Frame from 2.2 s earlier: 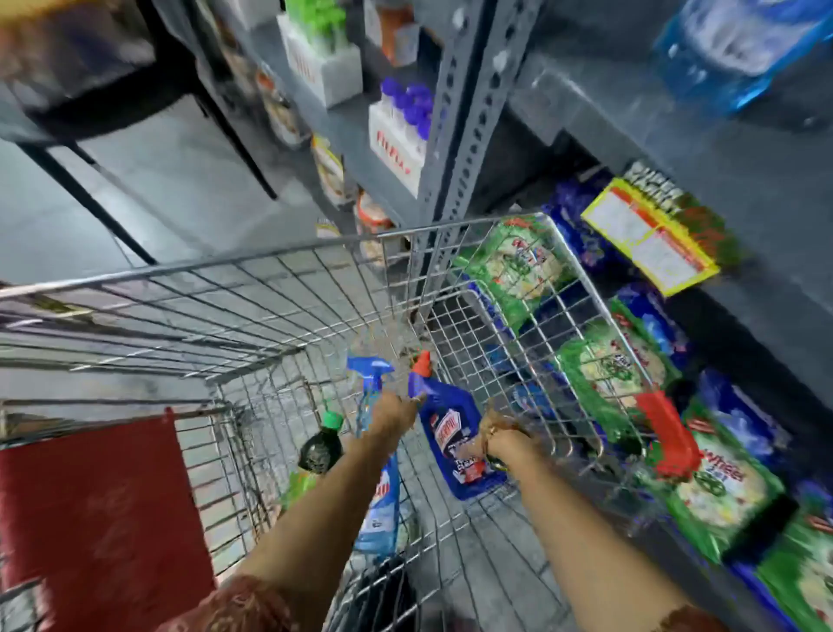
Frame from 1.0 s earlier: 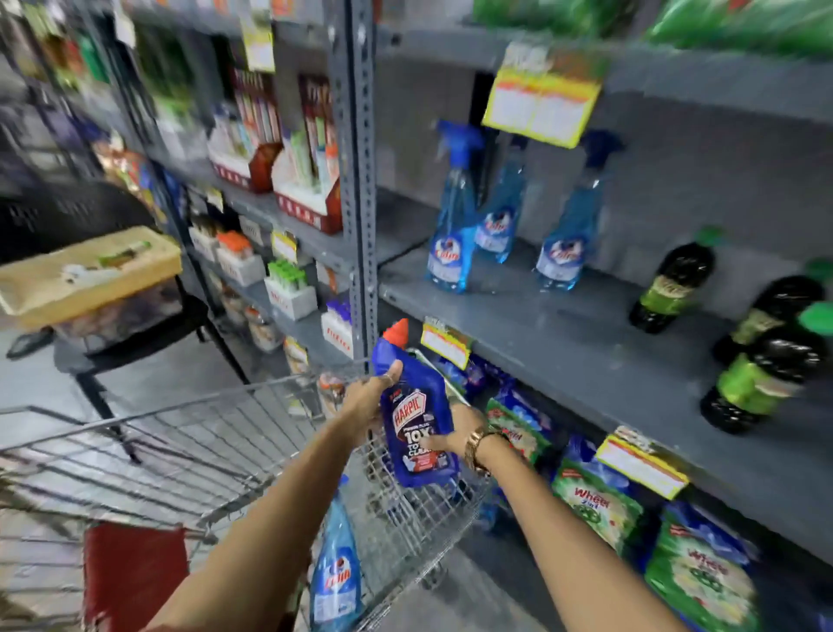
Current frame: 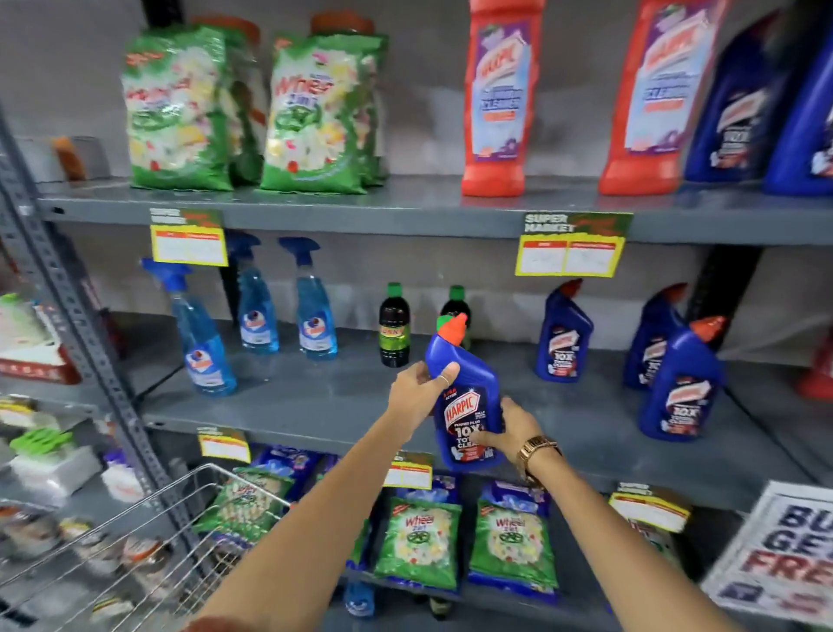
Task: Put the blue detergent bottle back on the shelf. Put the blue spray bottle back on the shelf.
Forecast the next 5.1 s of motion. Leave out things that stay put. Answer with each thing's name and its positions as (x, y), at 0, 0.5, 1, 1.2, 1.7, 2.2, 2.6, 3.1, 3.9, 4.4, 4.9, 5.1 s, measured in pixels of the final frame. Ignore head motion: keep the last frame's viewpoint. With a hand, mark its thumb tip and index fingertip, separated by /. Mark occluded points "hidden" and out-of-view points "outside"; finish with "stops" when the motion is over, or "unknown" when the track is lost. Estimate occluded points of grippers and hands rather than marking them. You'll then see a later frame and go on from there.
blue Harpic detergent bottle: (465, 404) (550, 371) (573, 364) (571, 366) (505, 395) stops
blue Colin spray bottle: outside outside outside outside outside outside outside outside outside (180, 495) (250, 435) (263, 399)
left hand: (460, 366)/(451, 375) (540, 363)/(526, 371) (559, 358)/(547, 359) (533, 359)/(526, 361) (318, 400)/(315, 420) (127, 625)/(126, 629) outside outside (119, 552)/(111, 574) (175, 413)/(130, 447) (251, 365)/(217, 387) (264, 343)/(240, 356)
right hand: (468, 438)/(486, 410) (542, 422)/(561, 395) (564, 416)/(584, 400) (557, 415)/(586, 404) (348, 463)/(359, 468) (160, 628)/(166, 627) outside outside outside/(176, 615) (200, 520)/(217, 515) (258, 465)/(278, 450) (272, 426)/(291, 415)

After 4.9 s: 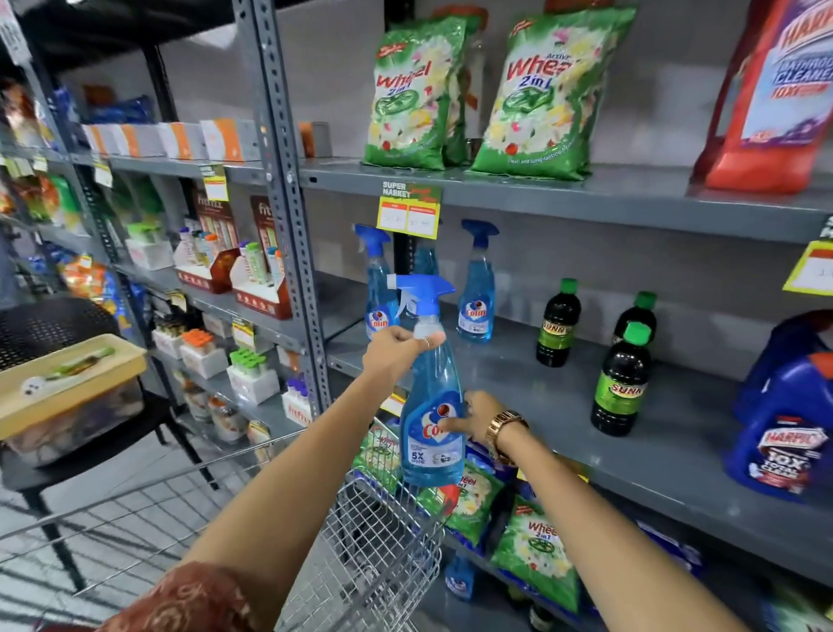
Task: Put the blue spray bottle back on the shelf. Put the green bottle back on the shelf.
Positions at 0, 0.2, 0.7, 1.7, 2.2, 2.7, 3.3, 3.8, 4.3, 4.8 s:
blue Colin spray bottle: (432, 395) (441, 365) (445, 316) (444, 308) stops
dark Sunny bottle with green cap: outside outside outside outside outside outside outside (259, 613) (320, 472) (437, 391)
left hand: (444, 333)/(413, 346) (451, 314)/(429, 323) (451, 290)/(439, 288) (368, 359)/(363, 357) (254, 486)/(251, 491) (237, 609)/(235, 625) (273, 609)/outside (257, 564)/(256, 572) (312, 414)/(310, 423) (436, 324)/(438, 334)
right hand: (433, 424)/(447, 415) (442, 392)/(457, 387) (444, 343)/(462, 346) (408, 412)/(421, 398) (293, 541)/(306, 527) outside outside outside/(270, 631) (312, 508)/(316, 483) (417, 421)/(435, 397)

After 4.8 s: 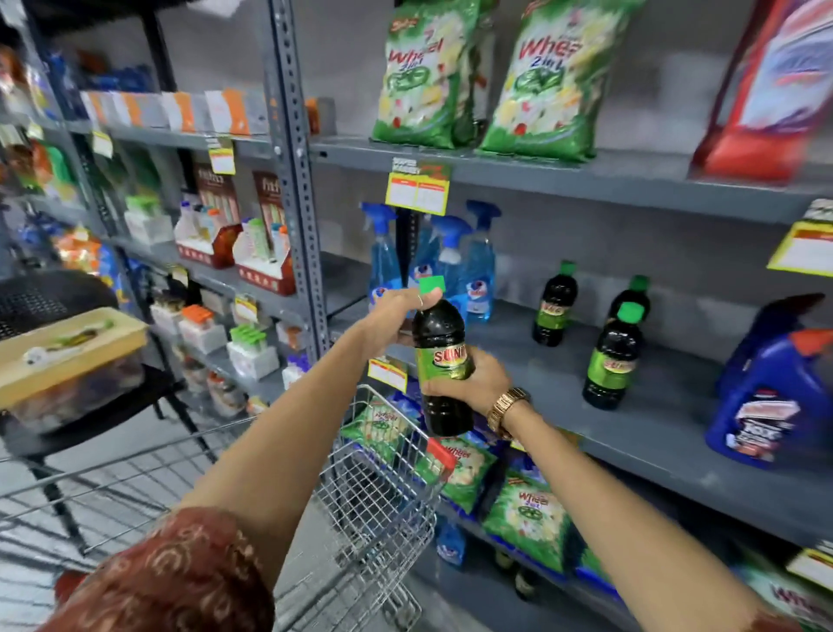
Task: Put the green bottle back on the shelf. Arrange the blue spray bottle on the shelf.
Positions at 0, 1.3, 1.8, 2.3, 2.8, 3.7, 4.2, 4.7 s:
blue Colin spray bottle: (449, 267) (449, 267) (449, 267) (449, 267) (447, 290) stops
dark Sunny bottle with green cap: (442, 358) (538, 337) stops
blue Colin spray bottle: (384, 261) (384, 261) (384, 261) (384, 261) (384, 272) (387, 271) (386, 270) (385, 277)
left hand: (444, 296)/(445, 305) (546, 311)/(549, 303) (507, 298)/(506, 294) (415, 307)/(413, 306) (405, 322)/(380, 307) (409, 319)/(382, 302) (408, 306)/(359, 295) (419, 326)/(383, 308)
right hand: (423, 385)/(440, 364) (512, 352)/(546, 341) (515, 363)/(544, 359) (454, 364)/(474, 354) (428, 343)/(454, 334) (432, 342)/(454, 334) (439, 351)/(464, 329) (480, 374)/(475, 353)

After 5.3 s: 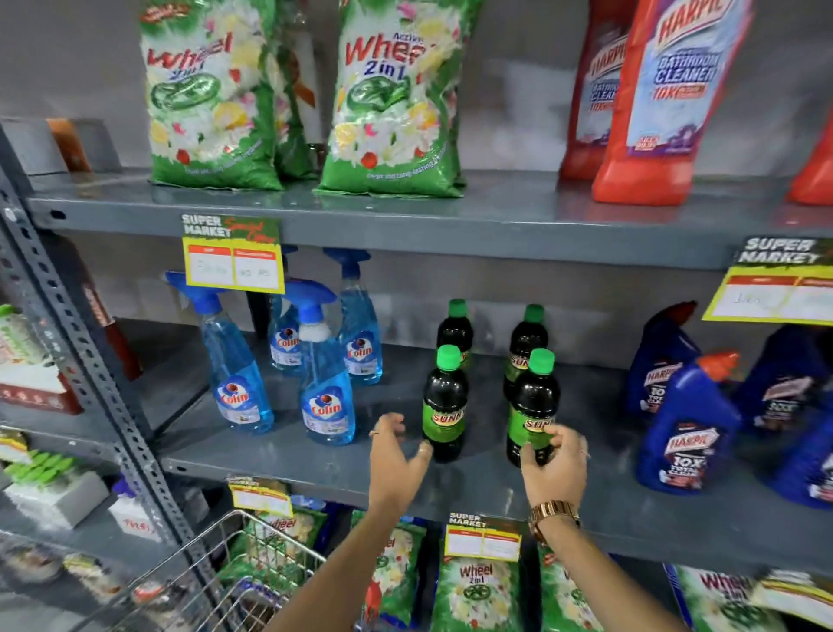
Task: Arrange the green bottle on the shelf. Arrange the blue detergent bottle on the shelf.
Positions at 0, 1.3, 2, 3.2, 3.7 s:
blue Harpic detergent bottle: (689, 430) (689, 430) (689, 430) (677, 418) (692, 418)
blue Harpic detergent bottle: (810, 456) (810, 456) (810, 456) outside outside
left hand: (427, 446)/(404, 422) (460, 450)/(438, 421) (511, 463)/(505, 468) (726, 469)/(628, 444) (741, 472)/(648, 446)
right hand: (528, 451)/(543, 435) (506, 445)/(546, 422) (635, 490)/(651, 472) (773, 477)/outside (774, 479)/outside

